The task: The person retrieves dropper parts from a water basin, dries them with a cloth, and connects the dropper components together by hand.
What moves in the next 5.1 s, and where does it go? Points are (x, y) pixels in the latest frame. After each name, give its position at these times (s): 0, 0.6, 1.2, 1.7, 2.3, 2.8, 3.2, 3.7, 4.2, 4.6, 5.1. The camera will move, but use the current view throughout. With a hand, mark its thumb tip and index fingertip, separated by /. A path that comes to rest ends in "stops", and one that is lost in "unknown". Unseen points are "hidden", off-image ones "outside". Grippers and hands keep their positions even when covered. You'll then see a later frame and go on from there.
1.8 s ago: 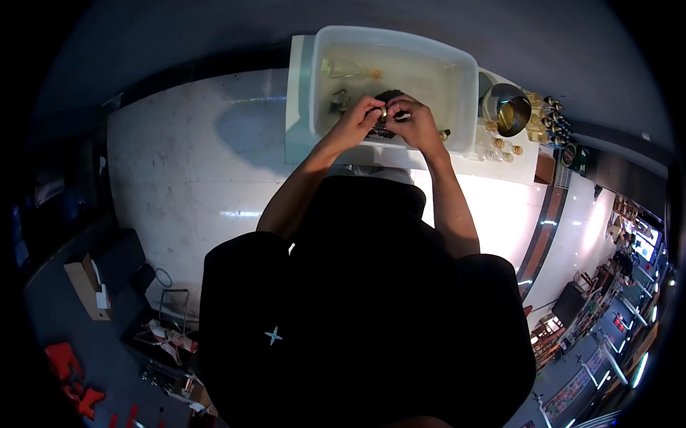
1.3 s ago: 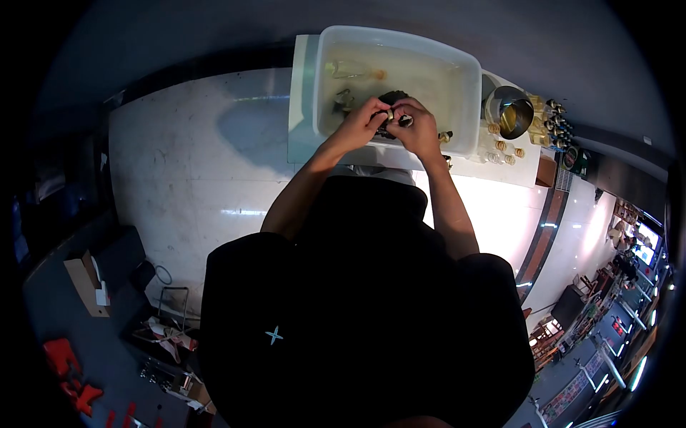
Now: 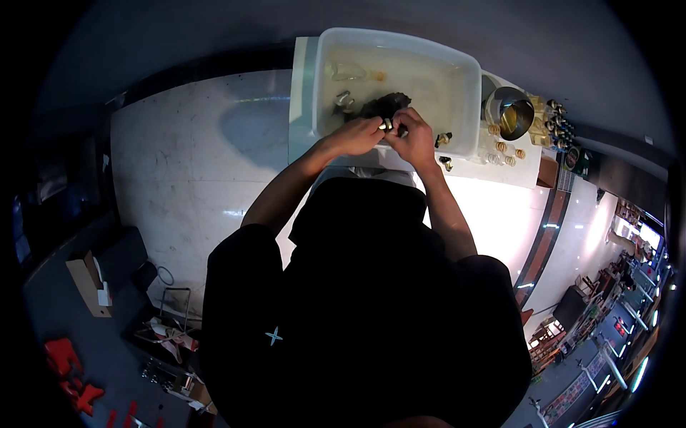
black plastic dropper stopper: (396, 126) (397, 127) (410, 125) (421, 119) (436, 113) (455, 117) (454, 120) (454, 116) (443, 110) (440, 117) (440, 125)
gold metal dropper cap: (386, 124) (387, 125) (384, 124) (368, 99) (342, 87) (354, 97) (365, 92) hidden hidden hidden hidden
left hand: (383, 130)/(376, 130) (383, 132)/(376, 132) (379, 128)/(375, 126) (367, 107)/(364, 107) (345, 95)/(349, 87) (350, 99)/(353, 88) (361, 101)/(365, 92) (366, 97)/(364, 98) (433, 118)/(441, 101) (435, 124)/(440, 110) (436, 134)/(438, 118)
right hand: (393, 129)/(398, 124) (395, 130)/(400, 125) (414, 129)/(417, 125) (426, 121)/(425, 121) (445, 119)/(439, 111) (462, 124)/(454, 112) (460, 128)/(452, 116) (453, 123)/(457, 116) (440, 121)/(454, 114) (438, 127)/(442, 115) (444, 139)/(449, 128)

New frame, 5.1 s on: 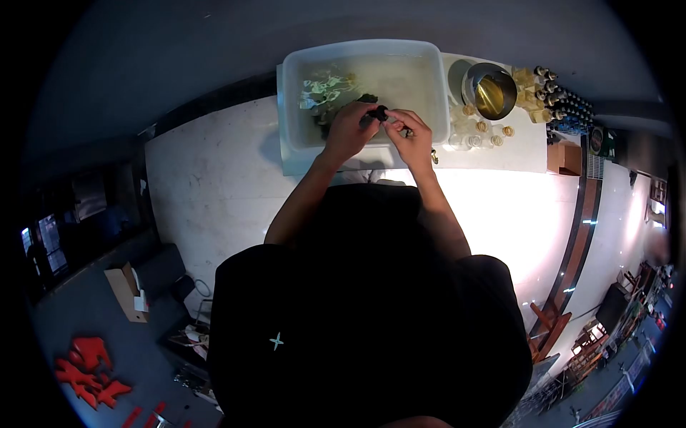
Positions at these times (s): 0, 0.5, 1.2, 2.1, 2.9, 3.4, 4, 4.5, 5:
black plastic dropper stopper: (378, 112) (380, 118) (377, 118) (379, 121) (379, 125) (377, 125) stops
left hand: (377, 122)/(376, 107) (378, 124)/(379, 111) (373, 126)/(375, 114) (375, 127)/(377, 115) (375, 130)/(377, 119) (372, 132)/(375, 121) stops
right hand: (387, 125)/(388, 113) (389, 128)/(392, 121) (392, 129)/(394, 122) (392, 134)/(393, 129) (390, 134)/(391, 128) (387, 138)/(388, 132) (384, 134)/(389, 126) stops

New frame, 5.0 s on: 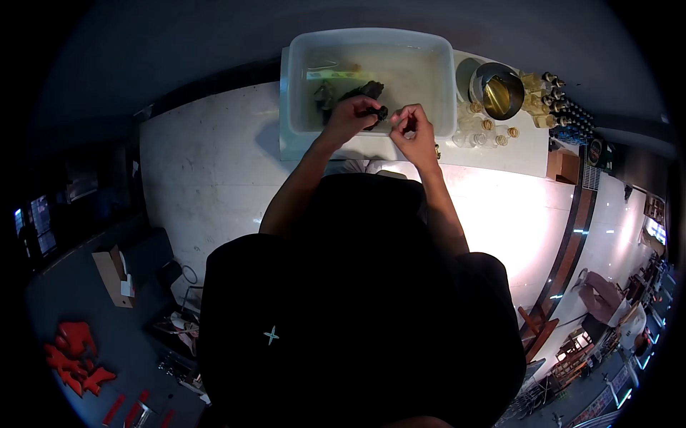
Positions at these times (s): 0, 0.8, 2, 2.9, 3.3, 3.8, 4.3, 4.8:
black plastic dropper stopper: (381, 112) (378, 117) (375, 117) (363, 114) (362, 114) (348, 107) (345, 114) (347, 122)
left hand: (376, 119)/(378, 109) (375, 123)/(377, 113) (370, 121)/(372, 111) (361, 120)/(362, 109) (362, 121)/(364, 111) (354, 112)/(354, 103) (352, 119)/(351, 109) (352, 127)/(351, 118)
right hand: (391, 127)/(402, 119) (386, 129)/(390, 126) (385, 119)/(390, 122) (369, 124)/(372, 119) (370, 126)/(374, 121) (371, 125)/(373, 120) (389, 127)/(375, 124) (395, 162)/(399, 148)

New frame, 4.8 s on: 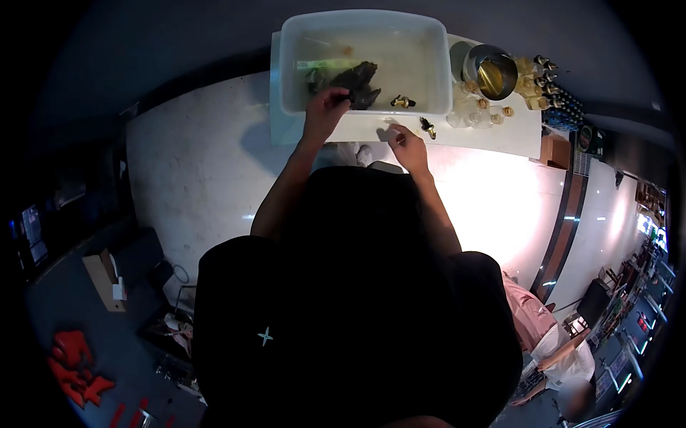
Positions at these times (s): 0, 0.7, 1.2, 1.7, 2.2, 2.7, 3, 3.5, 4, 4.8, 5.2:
black plastic dropper stopper: (342, 98) (343, 97) (342, 87) (326, 79) (322, 78) (336, 67) (332, 70) (329, 71) (340, 78) (355, 87) (338, 90)
dark wet cloth: (357, 86) (357, 86) (357, 86) (349, 82) (347, 98) (354, 100) (354, 101) (355, 90) (356, 77) (381, 79) (351, 71)
left hand: (348, 104)/(346, 95) (350, 103)/(348, 93) (350, 94)/(349, 85) (334, 83)/(332, 75) (331, 85)/(328, 78) (338, 72)/(341, 69) (331, 71)/(336, 72) (333, 70)/(330, 78) (352, 78)/(354, 84) (357, 84)/(355, 88) (350, 68)/(352, 73)
right hand: (391, 140)/(394, 126) (385, 145)/(399, 122) (396, 135)/(402, 134) (344, 94)/(352, 75) (346, 104)/(357, 98) (351, 97)/(356, 102) (354, 106)/(362, 103) (356, 105)/(363, 104) (348, 62)/(350, 67) (374, 71)/(387, 68) (338, 70)/(341, 59)

